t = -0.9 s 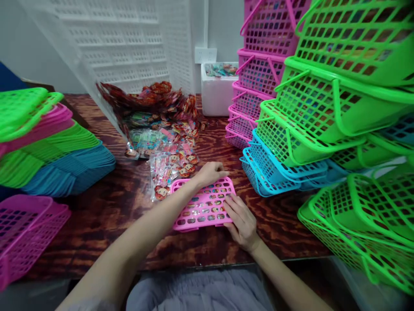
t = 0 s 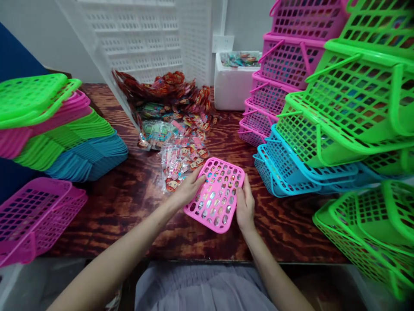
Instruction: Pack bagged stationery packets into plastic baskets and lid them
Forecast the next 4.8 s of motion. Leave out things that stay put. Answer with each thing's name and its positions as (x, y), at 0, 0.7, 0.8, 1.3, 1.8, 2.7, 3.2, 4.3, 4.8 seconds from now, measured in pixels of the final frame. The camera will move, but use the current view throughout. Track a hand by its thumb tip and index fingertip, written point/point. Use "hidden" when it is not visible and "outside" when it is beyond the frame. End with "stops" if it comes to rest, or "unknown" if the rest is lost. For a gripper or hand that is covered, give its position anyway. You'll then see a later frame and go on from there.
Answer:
pink plastic basket with perforated lid: (216, 194) (214, 196) (214, 195) (214, 194) (217, 194) (232, 211) (231, 211) (229, 206) (226, 196)
left hand: (207, 175)/(210, 169) (194, 196)/(192, 205) (194, 195)/(191, 205) (195, 207)/(197, 193) (199, 207)/(203, 195) (220, 175)/(213, 183) (212, 176)/(203, 183) (201, 220)/(216, 210) unknown
right hand: (240, 188)/(246, 174) (232, 217)/(233, 229) (233, 217)/(234, 228) (231, 220)/(231, 202) (234, 214)/(233, 199) (248, 183)/(257, 194) (230, 181)/(229, 188) (261, 231)/(248, 217) unknown

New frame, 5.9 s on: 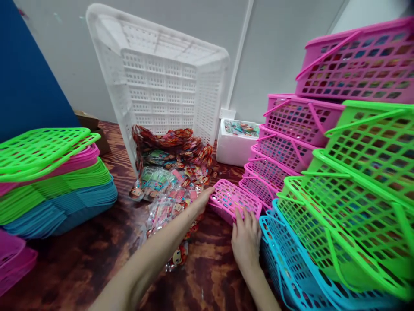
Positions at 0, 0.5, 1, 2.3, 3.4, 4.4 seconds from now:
pink plastic basket with perforated lid: (235, 202) (235, 202) (230, 203) (214, 200) (220, 173) (229, 176)
right hand: (238, 223)/(235, 208) (227, 224)/(231, 207) (218, 233)/(213, 217) (205, 212)/(198, 208) (213, 185)/(211, 179) unknown

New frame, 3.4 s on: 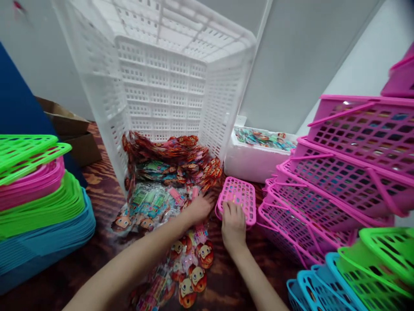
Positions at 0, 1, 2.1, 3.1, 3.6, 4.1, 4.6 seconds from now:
pink plastic basket with perforated lid: (237, 200) (248, 198) stops

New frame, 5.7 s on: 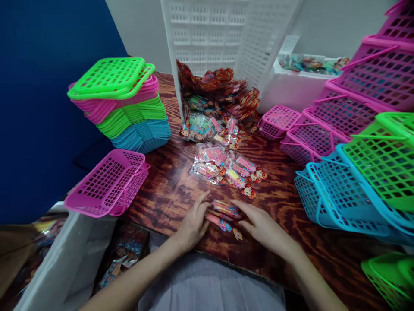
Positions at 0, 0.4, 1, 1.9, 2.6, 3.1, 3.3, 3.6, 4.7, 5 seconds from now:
stack of bagged stationery packets: (224, 225) (225, 230) (226, 232) (228, 233) (238, 230) (234, 227) (234, 226) (228, 227) (232, 222) (231, 222)
small bunch of bagged stationery packets: (226, 210) (227, 218) (228, 224) (229, 225) hidden hidden hidden hidden hidden hidden
pink and yellow bagged stationery packets: (245, 175) (245, 175) (245, 175) (245, 175) (241, 174) (237, 185) (241, 191) (227, 209) hidden hidden
pastel bagged stationery packet: hidden hidden hidden hidden hidden hidden hidden hidden (228, 179) (234, 185)
left hand: (205, 217)/(213, 208) (206, 222)/(214, 211) (209, 224)/(216, 197) (210, 224)/(219, 194) (220, 223)/(228, 218) (217, 221)/(223, 217) (216, 220)/(223, 217) (213, 219)/(223, 213) (213, 220)/(224, 208) (213, 220)/(223, 208)
right hand: (241, 220)/(230, 201) (239, 233)/(232, 213) (245, 265)/(233, 223) (245, 263)/(235, 223) (240, 169)/(248, 156) (246, 192)/(239, 180) (244, 197)/(238, 187) (233, 219)/(225, 204) (221, 158)/(223, 157) (225, 172)/(222, 163)

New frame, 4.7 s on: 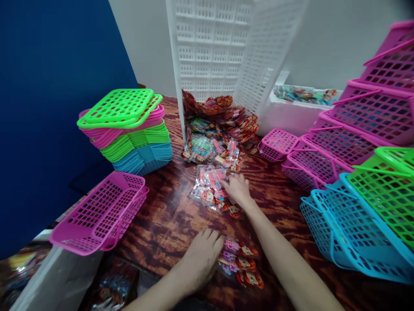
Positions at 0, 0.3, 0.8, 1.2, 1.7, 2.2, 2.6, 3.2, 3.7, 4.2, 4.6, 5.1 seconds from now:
stack of bagged stationery packets: (238, 261) (237, 262) (238, 262) (238, 262) (237, 267) (237, 269) (237, 265) (221, 266) stops
pink bagged stationery packet: hidden hidden (265, 211) (275, 213) (275, 225) (234, 234) hidden hidden hidden hidden hidden hidden
pastel bagged stationery packet: (232, 207) (238, 216) (237, 210) (246, 223) (246, 223) hidden hidden hidden hidden hidden hidden hidden
bunch of pink bagged stationery packets: hidden hidden hidden hidden hidden hidden (219, 180) (235, 206) (268, 216) (255, 232) (250, 235) (248, 255)
left hand: (217, 258)/(228, 242) (217, 258)/(228, 242) (215, 258)/(226, 244) (215, 258)/(227, 244) (213, 263)/(227, 249) (220, 259)/(223, 252) (216, 263)/(229, 246) (198, 264)/(212, 248) stops
right hand: (224, 182)/(226, 180) (228, 197)/(224, 187) (248, 217)/(244, 202) (269, 211)/(274, 203) (272, 227)/(270, 219) (239, 239)/(229, 227) (216, 187)/(221, 184) (237, 222)/(236, 197) (261, 209)/(264, 211) (260, 219)/(257, 217) (254, 229)/(253, 229) (252, 249)/(248, 222)

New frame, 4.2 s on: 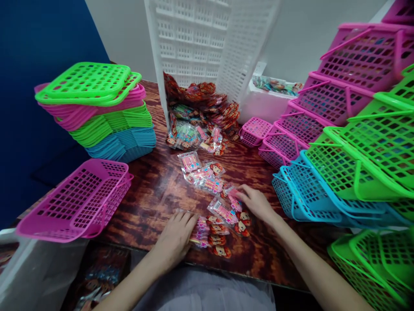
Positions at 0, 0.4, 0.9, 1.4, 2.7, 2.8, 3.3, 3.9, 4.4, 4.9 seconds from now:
bunch of pink bagged stationery packets: (236, 205) (232, 208) (231, 222) (222, 201) (207, 190) (203, 180) (204, 200) (211, 203) (232, 198) (218, 196)
right hand: (240, 193)/(238, 192) (235, 202)/(235, 203) (234, 217)/(230, 196) (221, 206)/(221, 202) (213, 193)/(210, 190) (209, 184)/(205, 179) (213, 202)/(201, 194) (216, 207)/(209, 190) (229, 196)/(222, 188) (217, 191)/(211, 186)

